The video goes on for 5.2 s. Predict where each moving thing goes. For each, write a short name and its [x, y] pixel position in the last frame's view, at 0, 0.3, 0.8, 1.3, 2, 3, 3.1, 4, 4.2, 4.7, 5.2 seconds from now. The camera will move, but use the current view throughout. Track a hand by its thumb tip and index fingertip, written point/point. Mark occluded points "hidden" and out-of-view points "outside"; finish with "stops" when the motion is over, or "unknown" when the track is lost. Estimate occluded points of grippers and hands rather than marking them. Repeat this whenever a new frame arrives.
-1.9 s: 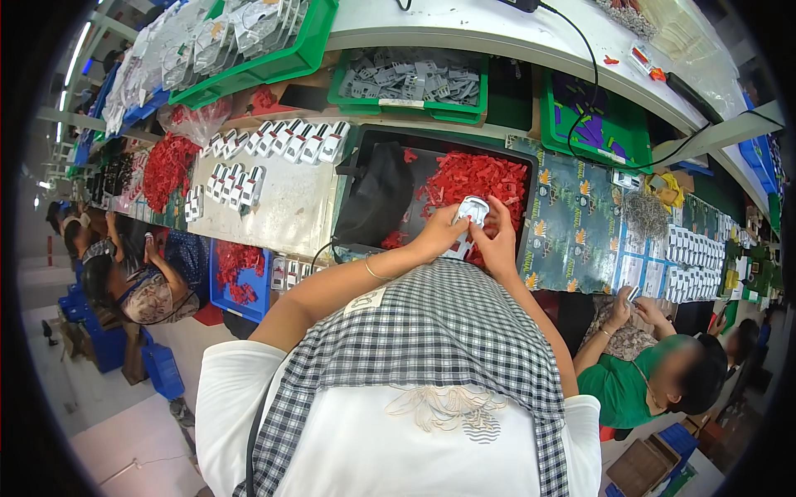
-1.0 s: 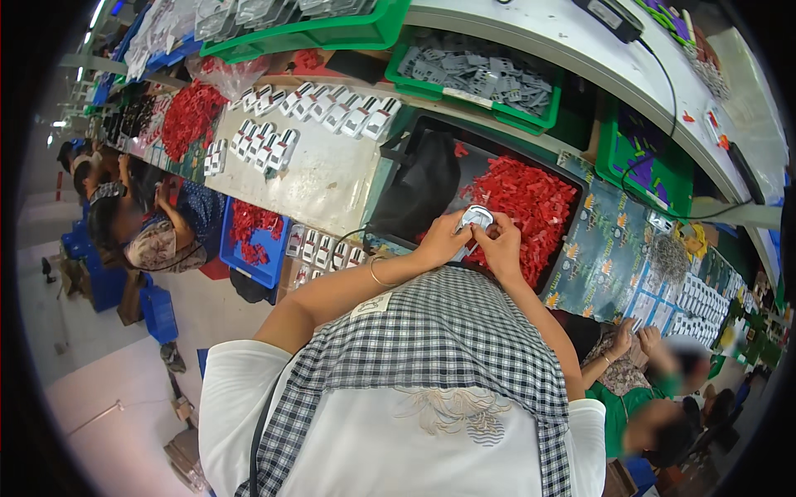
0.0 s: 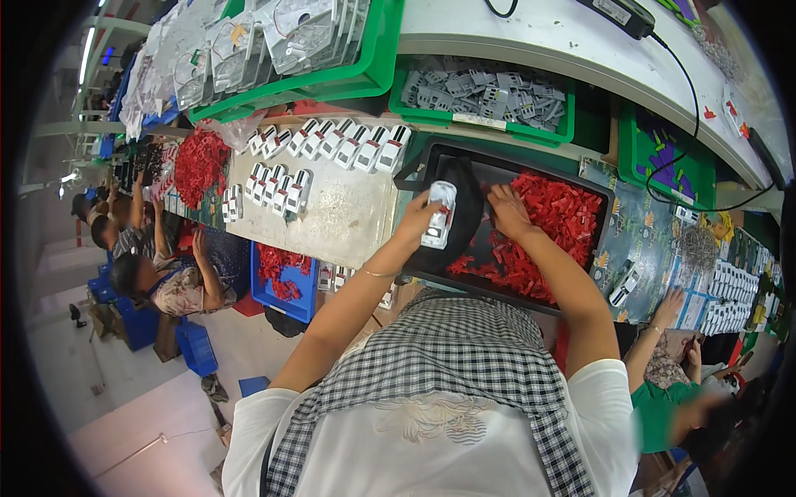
white toy car shell: [438, 214] [449, 198] [425, 215] [429, 217] [319, 210] [333, 211] stops
black mesh cap: [453, 214] [453, 214] [453, 214] [453, 214] [453, 214] [451, 217] [452, 215] [441, 218] [439, 204] [418, 227] [454, 221]
left hand: [441, 203]/[446, 199] [450, 185]/[455, 177] [430, 209]/[431, 196] [431, 210]/[429, 206] [315, 197]/[310, 203] [461, 218]/[438, 171] [458, 213]/[435, 171] [423, 190]/[410, 195] [416, 177]/[406, 186] [388, 209]/[370, 221] [434, 203]/[421, 203]
right hand: [497, 213]/[486, 195] [499, 229]/[495, 214] [494, 227]/[486, 214] [473, 252]/[459, 245] [506, 266]/[500, 257] [610, 268]/[630, 261] [597, 263]/[615, 251] [457, 266]/[449, 256] [421, 263]/[413, 250] [460, 211]/[458, 195] [514, 240]/[508, 232]

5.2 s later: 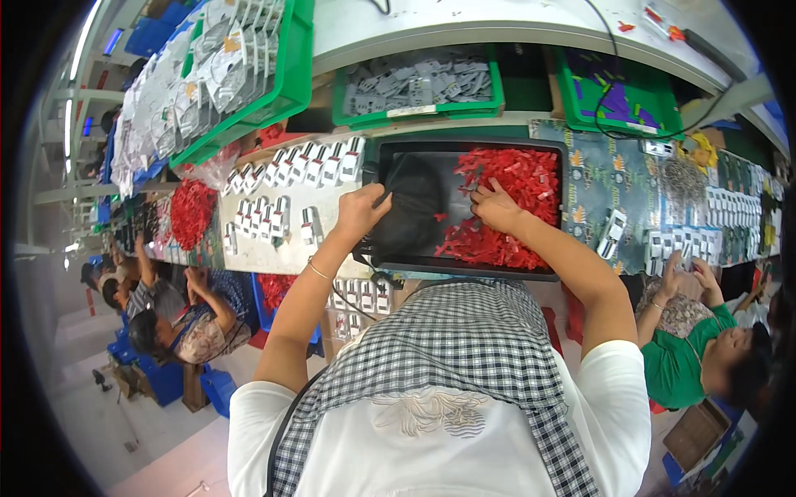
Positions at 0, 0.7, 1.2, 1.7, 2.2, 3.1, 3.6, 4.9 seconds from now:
white toy car shell: [611, 234] [608, 232] [549, 253] [462, 234] [493, 235] stops
left hand: [389, 196]/[377, 198] [411, 218]/[406, 209] [535, 259]/[562, 240] [467, 204]/[477, 210] [493, 205]/[506, 208] [499, 214]/[510, 215] stops
right hand: [484, 217]/[477, 212] [590, 248]/[616, 240] [538, 253]/[533, 240] [534, 212]/[535, 206] [503, 228]/[503, 222] [519, 227]/[519, 223] [519, 232]/[521, 226] [504, 240]/[505, 233]

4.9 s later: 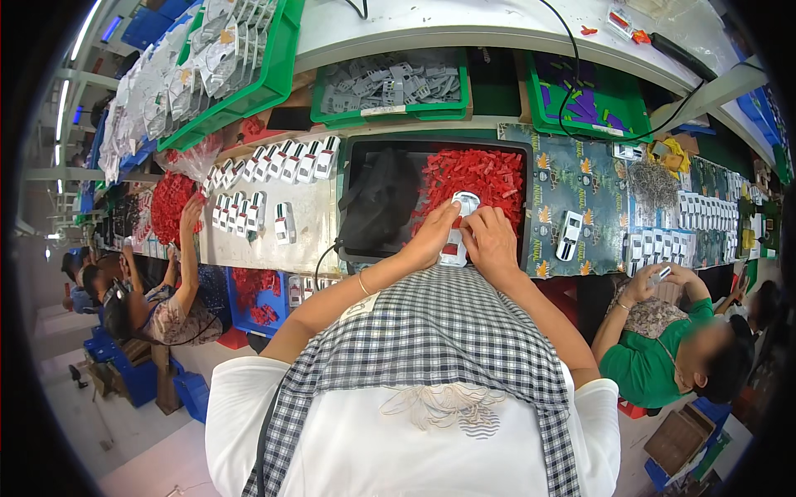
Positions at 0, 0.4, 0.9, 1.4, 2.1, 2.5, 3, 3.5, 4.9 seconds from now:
white toy car shell: [284, 222] [284, 222] [284, 222] [284, 222] [274, 210] [242, 209] [238, 216] stops
white toy car shell: [458, 229] [458, 229] [462, 231] [407, 203] [290, 214] [253, 211] [247, 219] stops
white toy car shell: [568, 235] [568, 235] [568, 235] [568, 235] [582, 239] [581, 237] [501, 196] [460, 216] [467, 230]
left hand: [458, 205]/[470, 208] [464, 217]/[472, 211] [466, 224]/[471, 214] [408, 198]/[406, 189] [299, 226]/[283, 210] [255, 219]/[241, 213] [427, 221]/[425, 185] [468, 232]/[461, 203] [463, 192]/[488, 209]
right hand: [466, 231]/[467, 225] [469, 226]/[478, 213] [471, 220]/[481, 199] [504, 216]/[514, 201] [571, 257]/[580, 261] [581, 249]/[582, 255] [529, 213]/[531, 220] [489, 228]/[490, 211] [491, 206]/[491, 205]

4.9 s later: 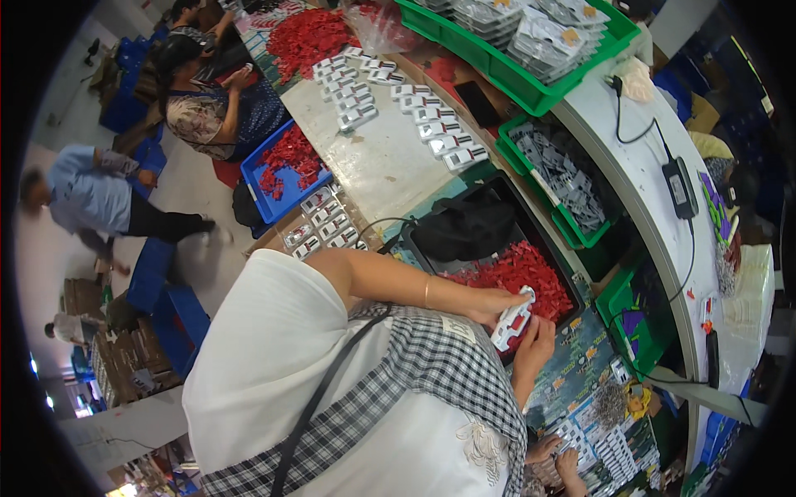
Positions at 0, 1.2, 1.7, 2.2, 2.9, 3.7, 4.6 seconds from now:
left hand: [528, 292]/[527, 317] [525, 291]/[531, 309] [521, 299]/[522, 313] [521, 299]/[523, 308] [515, 312]/[517, 311] [517, 311]/[517, 302] [505, 304]/[509, 297]
right hand: [535, 320]/[534, 318] [532, 324]/[540, 321] [510, 326]/[519, 320] [509, 323]/[516, 322] [514, 322]/[543, 314] [520, 313]/[532, 307] [509, 303]/[523, 297]

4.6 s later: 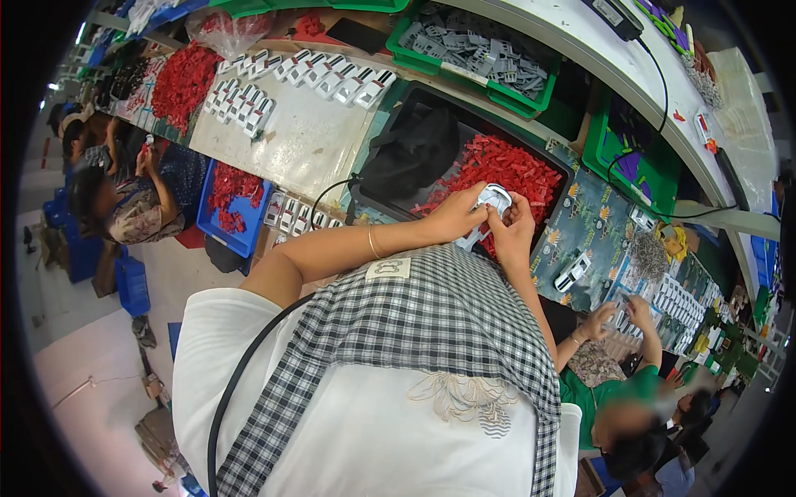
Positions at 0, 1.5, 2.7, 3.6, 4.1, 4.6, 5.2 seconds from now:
white toy car shell: [484, 214] [293, 123] stops
white toy car shell: [573, 270] [571, 270] [482, 206] [510, 224] [513, 227] [516, 229] [562, 262]
left hand: [485, 210]/[487, 201] [354, 130]/[349, 112] [472, 193]/[472, 199] [490, 194]/[494, 207] [492, 197]/[496, 210] [490, 201]/[492, 211] [500, 199]/[502, 204]
right hand: [489, 207]/[502, 193] [550, 273]/[574, 284] [517, 222]/[515, 219] [491, 221]/[495, 216] [495, 220]/[500, 215] [492, 222]/[499, 215] [500, 213]/[509, 211]

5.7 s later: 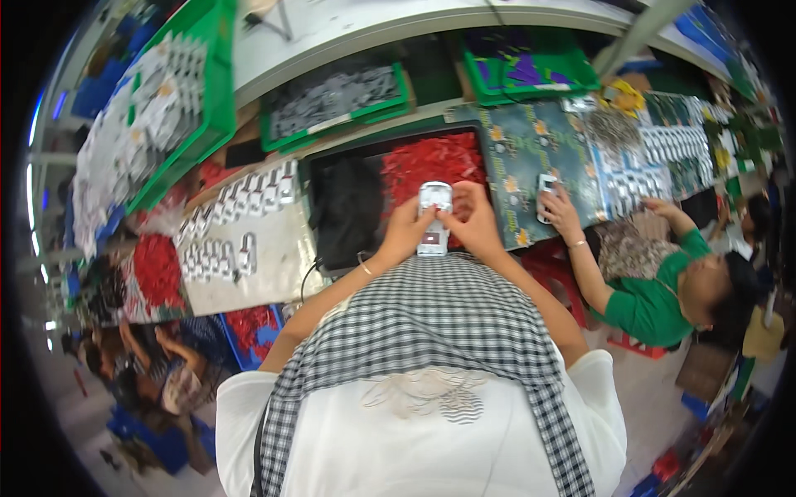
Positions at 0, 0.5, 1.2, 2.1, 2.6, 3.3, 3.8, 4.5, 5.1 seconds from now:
white toy car shell: [434, 219] [415, 226] [405, 228] [264, 244] [259, 256] stops
white toy car shell: [546, 198] [546, 198] [546, 198] [546, 198] [545, 196] [509, 181] [411, 221] [417, 217] [425, 207]
left hand: [433, 209]/[435, 204] [433, 214]/[432, 208] [431, 217]/[431, 209] [269, 250]/[255, 244] [289, 219]/[276, 208] [416, 212]/[422, 188] [409, 211]/[406, 208] [407, 200]/[415, 200] [411, 191]/[419, 189]
right hand: [440, 212]/[454, 190] [441, 211]/[445, 191] [434, 211]/[439, 197] [467, 217]/[468, 209] [529, 204]/[556, 198] [505, 188]/[498, 186] [457, 213]/[462, 205] [463, 215]/[463, 207] [442, 195]/[446, 186]

